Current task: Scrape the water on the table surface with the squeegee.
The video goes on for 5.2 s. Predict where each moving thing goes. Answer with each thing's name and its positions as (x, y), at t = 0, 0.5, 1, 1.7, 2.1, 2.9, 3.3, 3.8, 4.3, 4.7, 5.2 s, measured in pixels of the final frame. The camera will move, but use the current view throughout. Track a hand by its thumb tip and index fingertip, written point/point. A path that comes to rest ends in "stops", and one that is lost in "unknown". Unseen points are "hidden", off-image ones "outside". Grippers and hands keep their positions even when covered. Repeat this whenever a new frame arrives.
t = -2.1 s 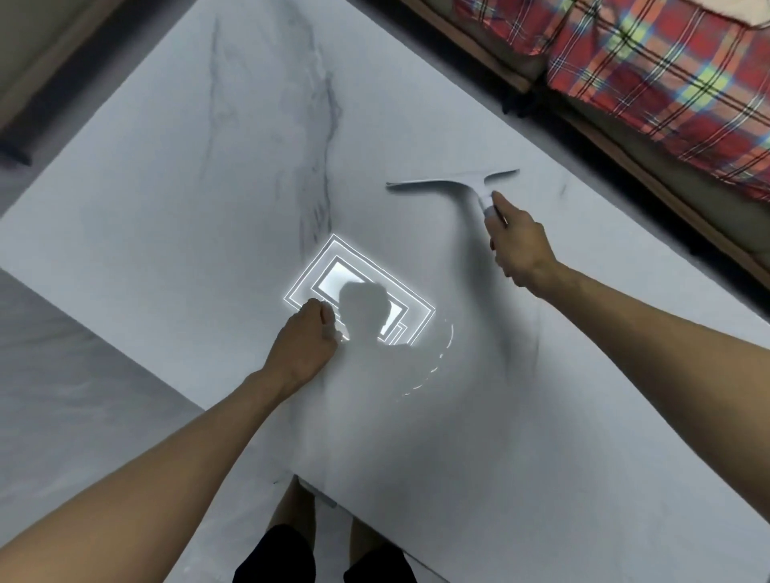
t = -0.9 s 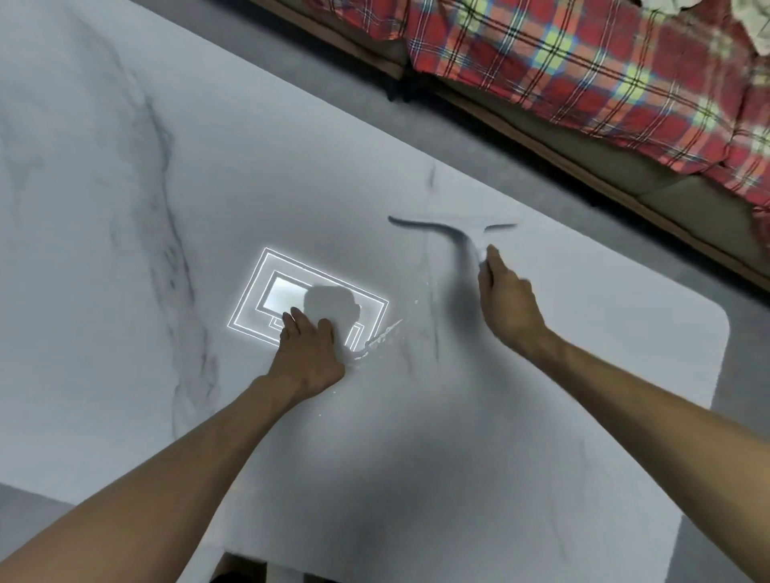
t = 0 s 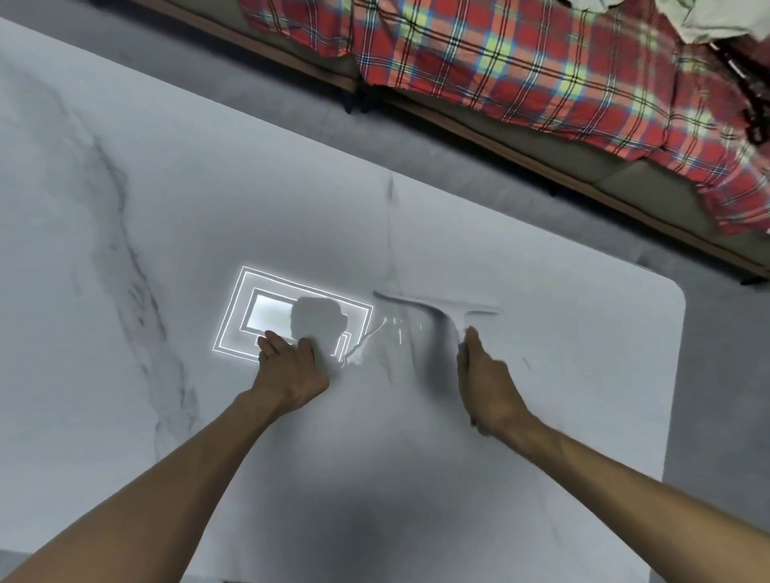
white squeegee with gray handle: (457, 315) (524, 237) (465, 304) (415, 346) (465, 433) (204, 535) (355, 446) (487, 488) outside (320, 579) outside
left hand: (310, 373)/(301, 344) (310, 367)/(295, 349) (307, 379)/(297, 355) (266, 459)/(266, 437) (261, 539)/(255, 522) (165, 567)/(163, 568) (256, 554)/(250, 536) (273, 569)/(277, 547) outside/(180, 568) outside/(229, 566) outside/(245, 555)
right hand: (464, 349)/(464, 332) (527, 255)/(515, 255) (471, 316)/(466, 304) (443, 391)/(439, 356) (493, 468)/(484, 432) (255, 525)/(267, 513) (409, 469)/(404, 456) (545, 527)/(544, 526) outside outside/(359, 556) outside/(420, 580)

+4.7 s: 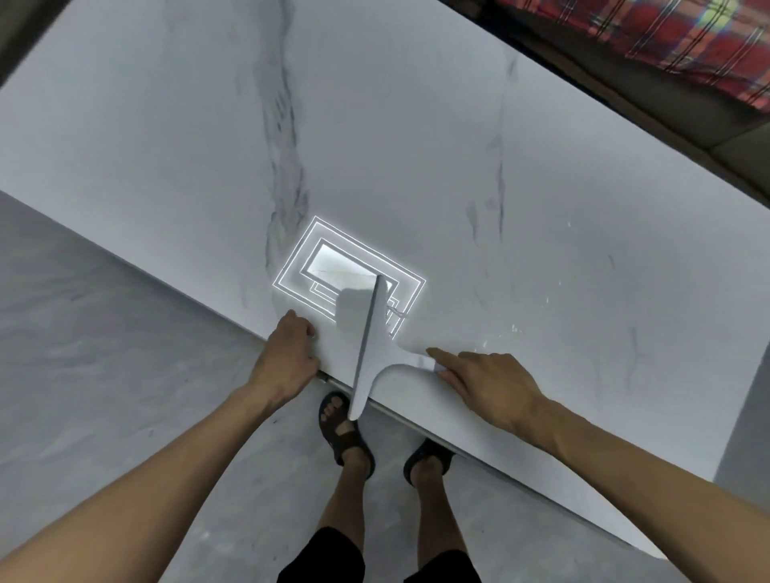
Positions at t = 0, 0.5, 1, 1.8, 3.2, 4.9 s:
white squeegee with gray handle: (391, 355) (457, 379) (436, 391) (502, 448) (525, 336) (639, 272)
left hand: (309, 356)/(312, 334) (318, 364)/(321, 341) (356, 384)/(362, 366) (408, 406)/(407, 382) (405, 384)/(400, 368) (511, 275)/(507, 265)
right hand: (441, 369)/(427, 350) (498, 405)/(484, 373) (483, 409)/(469, 385) (551, 457)/(525, 431) (579, 348)/(555, 332) (690, 317)/(678, 284)

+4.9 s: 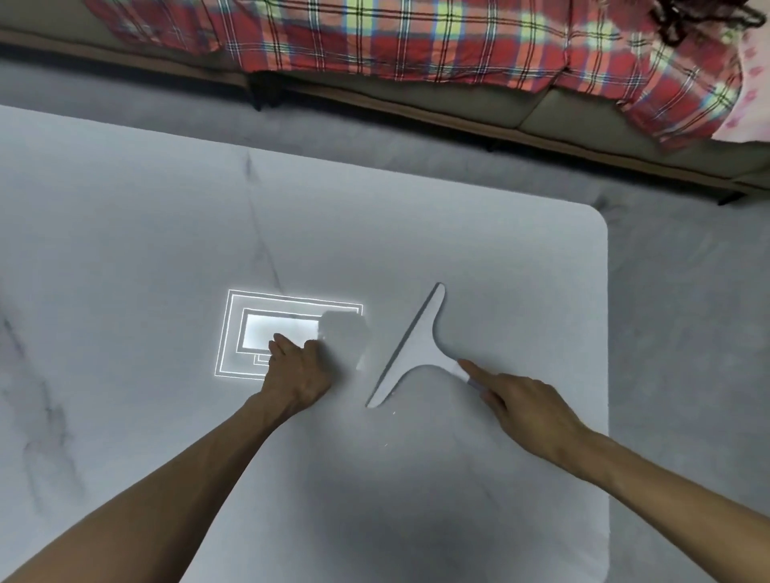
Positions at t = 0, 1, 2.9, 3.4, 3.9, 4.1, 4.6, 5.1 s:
white squeegee with gray handle: (428, 352) (476, 313) (612, 220) (588, 308) (559, 298) (537, 360) (447, 227) (450, 372)
left hand: (311, 402)/(306, 389) (340, 358)/(342, 337) unknown
right hand: (486, 386)/(466, 353) (506, 333)/(501, 305) (615, 248)/(609, 241) (602, 310)/(590, 301) (566, 342)/(566, 305) (550, 395)/(542, 354) (452, 255)/(442, 237) (492, 410)/(474, 377)

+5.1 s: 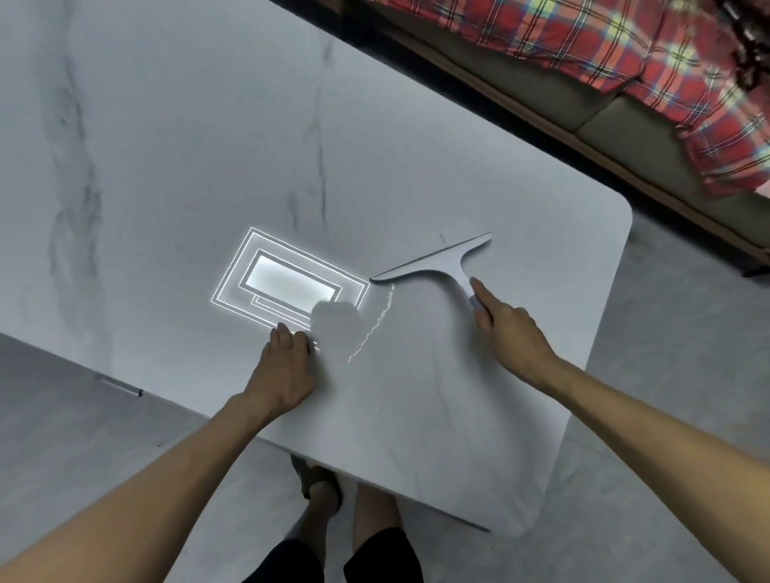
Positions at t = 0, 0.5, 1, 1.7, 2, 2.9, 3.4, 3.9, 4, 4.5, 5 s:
white squeegee with gray handle: (452, 264) (496, 348) (491, 184) (432, 366) (498, 404) (353, 434) (391, 475) (218, 431) (245, 419) (438, 439) (388, 492)
left hand: (297, 371)/(302, 353) (304, 372)/(299, 343) (306, 382)/(302, 362) (300, 414)/(298, 391) (321, 469)/(324, 454) (285, 457)/(286, 440) (277, 450)/(278, 434) (202, 443)/(194, 433) (211, 447)/(210, 431) (305, 456)/(311, 436) (320, 481)/(330, 460)
right hand: (480, 306)/(473, 277) (533, 377)/(525, 347) (488, 200)/(495, 196) (483, 410)/(470, 373) (547, 442)/(530, 402) (415, 443)/(391, 419) (450, 491)/(424, 459) (276, 424)/(251, 406) (299, 418)/(276, 400) (496, 465)/(475, 437) (438, 498)/(414, 471)

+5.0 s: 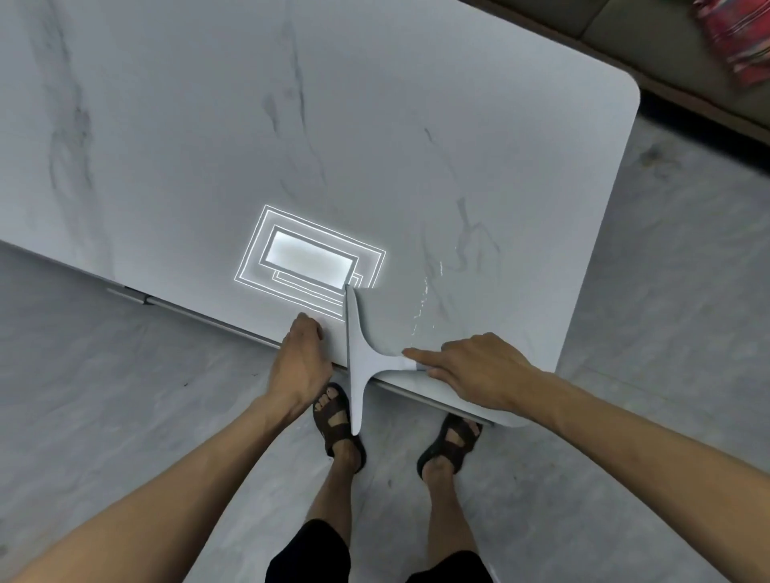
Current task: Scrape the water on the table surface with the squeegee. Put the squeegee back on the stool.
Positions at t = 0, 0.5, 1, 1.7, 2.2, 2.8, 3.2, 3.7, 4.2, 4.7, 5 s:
white squeegee with gray handle: (375, 362) (480, 347) (452, 364) (507, 269) (486, 158) (611, 146) (596, 207) (618, 270) (608, 305) (751, 412) hidden
left hand: (312, 361)/(320, 341) (396, 381)/(389, 356) (374, 355)/(369, 336) (407, 314)/(406, 303) (407, 309)/(398, 297) (429, 330)/(430, 315) (428, 339)/(424, 322) (428, 335)/(421, 320) (419, 392)/(421, 371) unknown
right hand: (426, 363)/(402, 343) (543, 341)/(514, 325) (512, 353)/(481, 342) (569, 277)/(545, 259) (526, 179)/(513, 176) (627, 172)/(611, 180) (590, 251)/(596, 216) (626, 302)/(616, 327) (646, 392)/(624, 401) unknown

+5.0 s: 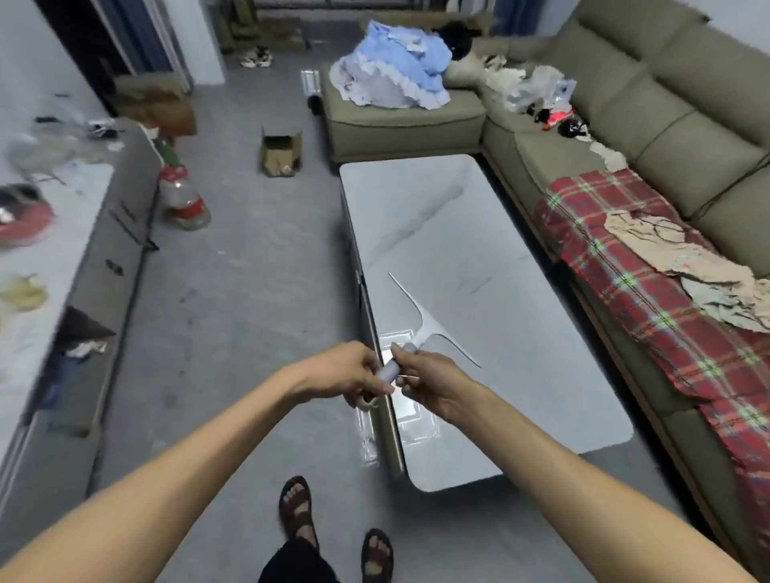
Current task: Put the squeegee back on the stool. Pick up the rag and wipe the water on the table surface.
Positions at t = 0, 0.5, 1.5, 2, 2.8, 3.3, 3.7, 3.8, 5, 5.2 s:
white squeegee with gray handle: (426, 331) outside outside outside outside outside outside outside hidden hidden
blue-gray fluffy rag: hidden outside outside outside outside outside outside outside (483, 539) (498, 487)
left hand: (390, 392)/(377, 392) outside outside outside outside outside outside outside (451, 506)/(454, 510) (453, 455)/(456, 456)
right hand: (389, 346)/(395, 358) outside outside outside outside outside outside outside (527, 571)/(543, 565) (539, 481)/(553, 478)

